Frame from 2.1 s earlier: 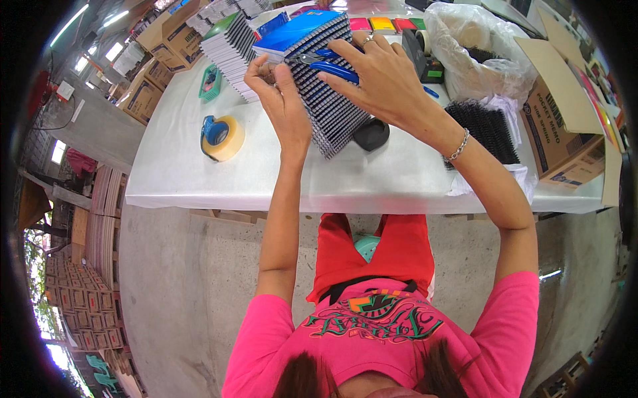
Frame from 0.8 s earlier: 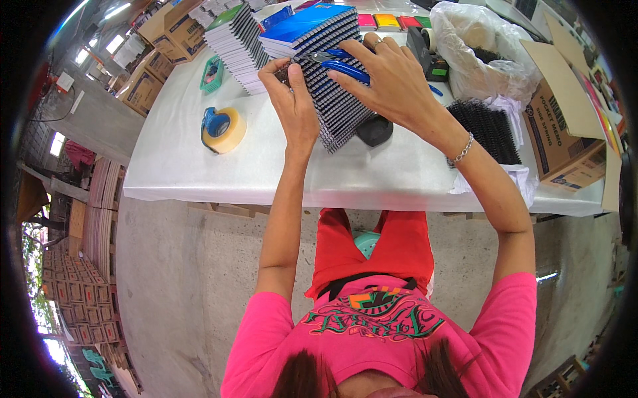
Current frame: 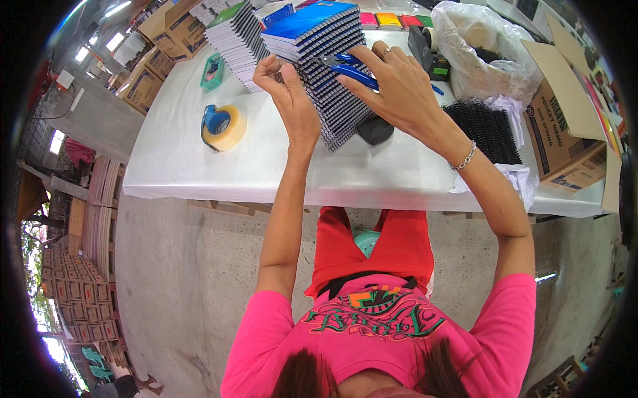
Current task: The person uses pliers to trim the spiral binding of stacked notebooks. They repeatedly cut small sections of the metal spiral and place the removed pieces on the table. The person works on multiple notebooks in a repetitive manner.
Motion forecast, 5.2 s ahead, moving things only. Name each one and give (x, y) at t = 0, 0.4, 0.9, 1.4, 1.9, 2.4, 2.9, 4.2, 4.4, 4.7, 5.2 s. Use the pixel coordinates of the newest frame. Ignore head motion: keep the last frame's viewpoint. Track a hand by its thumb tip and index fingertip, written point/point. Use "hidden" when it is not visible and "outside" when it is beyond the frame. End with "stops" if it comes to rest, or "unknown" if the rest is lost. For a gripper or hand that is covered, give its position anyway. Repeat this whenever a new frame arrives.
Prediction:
blue-handled cutting pliers: (348, 67) (335, 67) (345, 66) (338, 66) (336, 68) (342, 72) (335, 72) (350, 82) stops
bunch of black spiral offcuts: (278, 76) (287, 79) (287, 78) (286, 79) (285, 79) (280, 82) (289, 84) (292, 89) (295, 90) (294, 90) (300, 94)
left hand: (285, 65)/(278, 59) (299, 68)/(291, 62) (297, 68)/(292, 63) (294, 69)/(291, 64) (293, 71)/(289, 64) (287, 71)/(285, 64) (299, 73)/(293, 67) (298, 77)/(296, 71) (303, 79)/(300, 74) (302, 79)/(301, 77) (311, 84)/(298, 75)
right hand: (342, 82)/(355, 52) (334, 83)/(345, 53) (340, 83)/(351, 57) (335, 82)/(346, 50) (333, 84)/(344, 51) (336, 86)/(351, 65) (333, 86)/(344, 62) (345, 96)/(356, 68) (338, 96)/(349, 68) (339, 99)/(351, 82) (342, 99)/(353, 70)

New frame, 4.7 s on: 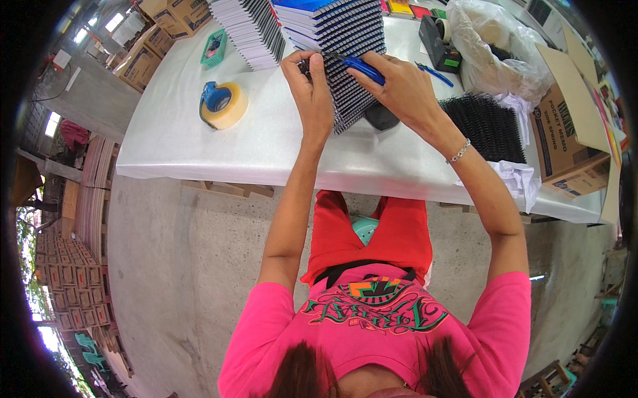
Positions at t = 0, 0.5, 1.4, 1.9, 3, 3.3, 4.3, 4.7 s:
blue-handled cutting pliers: (357, 65) (359, 66) (356, 70) (364, 75) (364, 78) (358, 78) (359, 87) (367, 88)
bunch of black spiral offcuts: (304, 68) (310, 71) (304, 75) (301, 77) (307, 81) (313, 84) (314, 90) (314, 93)
left hand: (313, 56)/(312, 54) (323, 62)/(309, 52) (313, 61)/(315, 60) (306, 63)/(309, 60) (317, 73)/(304, 61) (327, 76)/(313, 64) (324, 81)/(319, 72) (323, 85)/(315, 76)
right hand: (351, 80)/(364, 64) (354, 80)/(368, 51) (350, 81)/(364, 65) (357, 89)/(371, 61) (359, 91)/(371, 68) (353, 90)/(366, 69) (352, 96)/(364, 83) (360, 100)/(373, 77)

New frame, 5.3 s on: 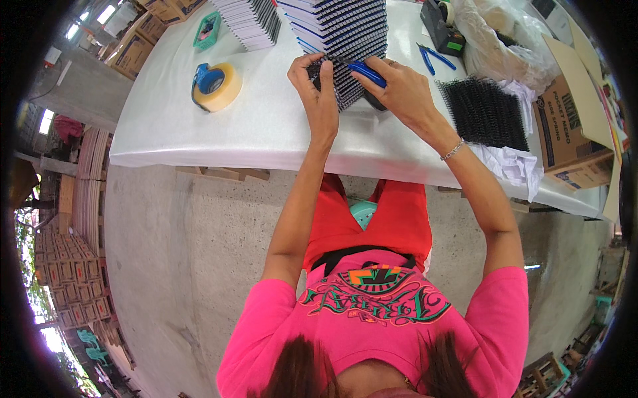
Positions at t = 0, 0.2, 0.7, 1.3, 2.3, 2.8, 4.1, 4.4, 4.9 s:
blue-handled cutting pliers: (363, 70) (366, 70) (360, 74) (364, 77) (365, 81) (360, 82) (363, 85) (370, 91) (361, 90)
bunch of black spiral offcuts: (314, 72) (309, 74) (315, 77) (318, 82) (319, 84) (319, 84) (321, 91) (317, 92) (322, 95)
left hand: (328, 64)/(320, 57) (321, 65)/(316, 58) (328, 68)/(318, 62) (329, 72)/(318, 65) (333, 77)/(315, 68) (334, 78)/(319, 67) (337, 83)/(328, 76) (327, 83)/(321, 78) (335, 88)/(325, 78)
right hand: (355, 80)/(367, 67) (357, 81)/(370, 65) (354, 84)/(367, 67) (356, 91)/(369, 66) (358, 94)/(372, 71) (354, 93)/(367, 72) (358, 94)/(368, 76) (362, 97)/(376, 87) (355, 99)/(369, 79)

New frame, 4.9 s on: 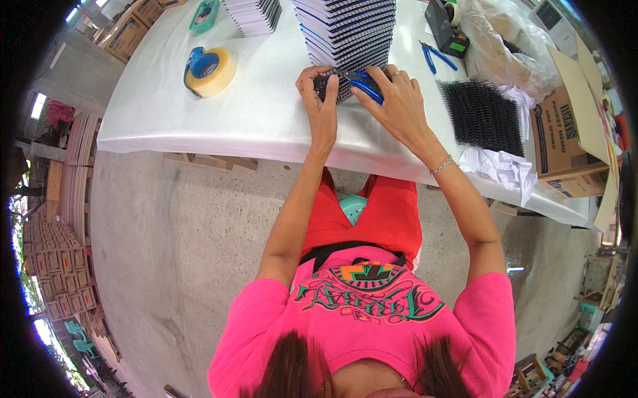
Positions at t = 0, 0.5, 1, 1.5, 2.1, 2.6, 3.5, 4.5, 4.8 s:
blue-handled cutting pliers: (362, 83) (369, 86) (361, 87) (363, 87) (362, 87) (369, 90) (369, 95) stops
left hand: (335, 78)/(325, 68) (330, 77)/(315, 67) (336, 80)/(327, 75) (337, 80)/(328, 74) (335, 80)/(328, 72) (330, 81)/(322, 73) (328, 83)/(321, 76) (336, 91)/(330, 82) (336, 88)/(330, 81)
right hand: (355, 91)/(370, 72) (361, 95)/(377, 78) (353, 95)/(365, 84) (355, 97)/(369, 76) (353, 97)/(368, 77) (359, 97)/(374, 85) stops

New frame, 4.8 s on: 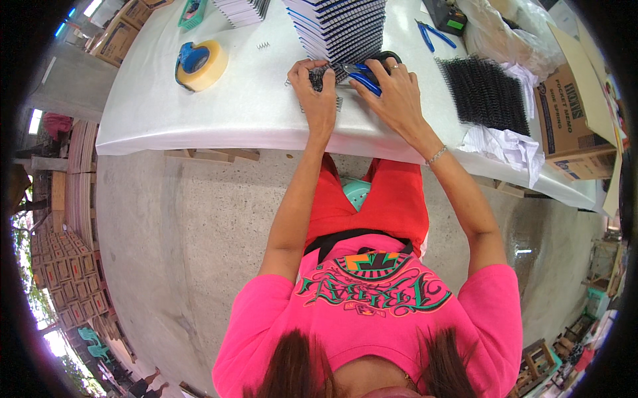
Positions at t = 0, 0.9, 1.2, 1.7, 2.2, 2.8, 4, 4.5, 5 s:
blue-handled cutting pliers: (362, 76) (360, 76) (360, 79) (376, 77) (401, 84) (376, 83) (361, 83) stops
small black dish: (387, 62) (387, 62) (387, 62) (385, 61) (398, 64) (425, 64) stops
left hand: (330, 71)/(323, 64) (331, 74)/(324, 66) (331, 73)/(324, 67) (322, 66)/(311, 56) (281, 40)/(276, 34) (327, 77)/(313, 67) (330, 77)/(322, 73) stops
right hand: (354, 85)/(369, 65) (352, 86)/(366, 65) (352, 85)/(367, 76) (372, 85)/(381, 66) (400, 90)/(408, 77) (362, 96)/(379, 73) (348, 93)/(367, 81) (349, 95)/(367, 74) (348, 95)/(364, 82)

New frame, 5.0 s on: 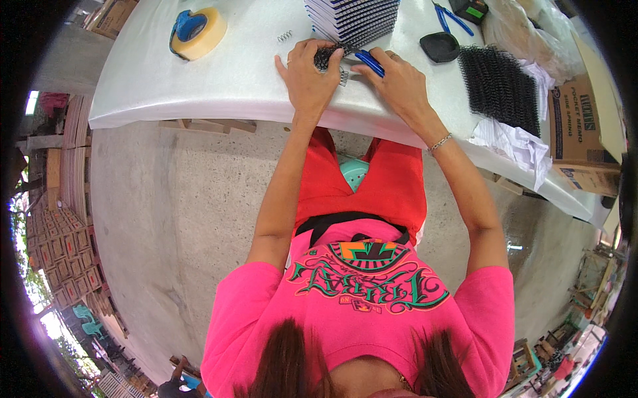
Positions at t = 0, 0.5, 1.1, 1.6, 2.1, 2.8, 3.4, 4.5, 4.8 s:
blue-handled cutting pliers: (367, 61) (369, 63) (370, 63) (369, 64) (368, 64) (370, 65) (365, 64) (419, 74) (419, 74)
bunch of black spiral offcuts: (324, 59) (327, 58) (326, 59) (331, 59) (330, 61) (329, 60) (330, 60) (315, 70) (322, 80)
left hand: (340, 52)/(329, 47) (341, 56)/(330, 45) (338, 56)/(329, 49) (341, 60)/(331, 49) (341, 61)/(333, 52) (337, 58)/(329, 51) (337, 58)/(329, 51) (307, 41)/(316, 45) (313, 45)/(314, 38)
right hand: (354, 70)/(372, 58) (357, 75)/(377, 54) (355, 73)/(377, 64) (356, 77)/(376, 57) (356, 76)/(375, 58) (359, 78)/(380, 61) (353, 75)/(376, 64) (303, 95)/(320, 46) (309, 92)/(322, 51)

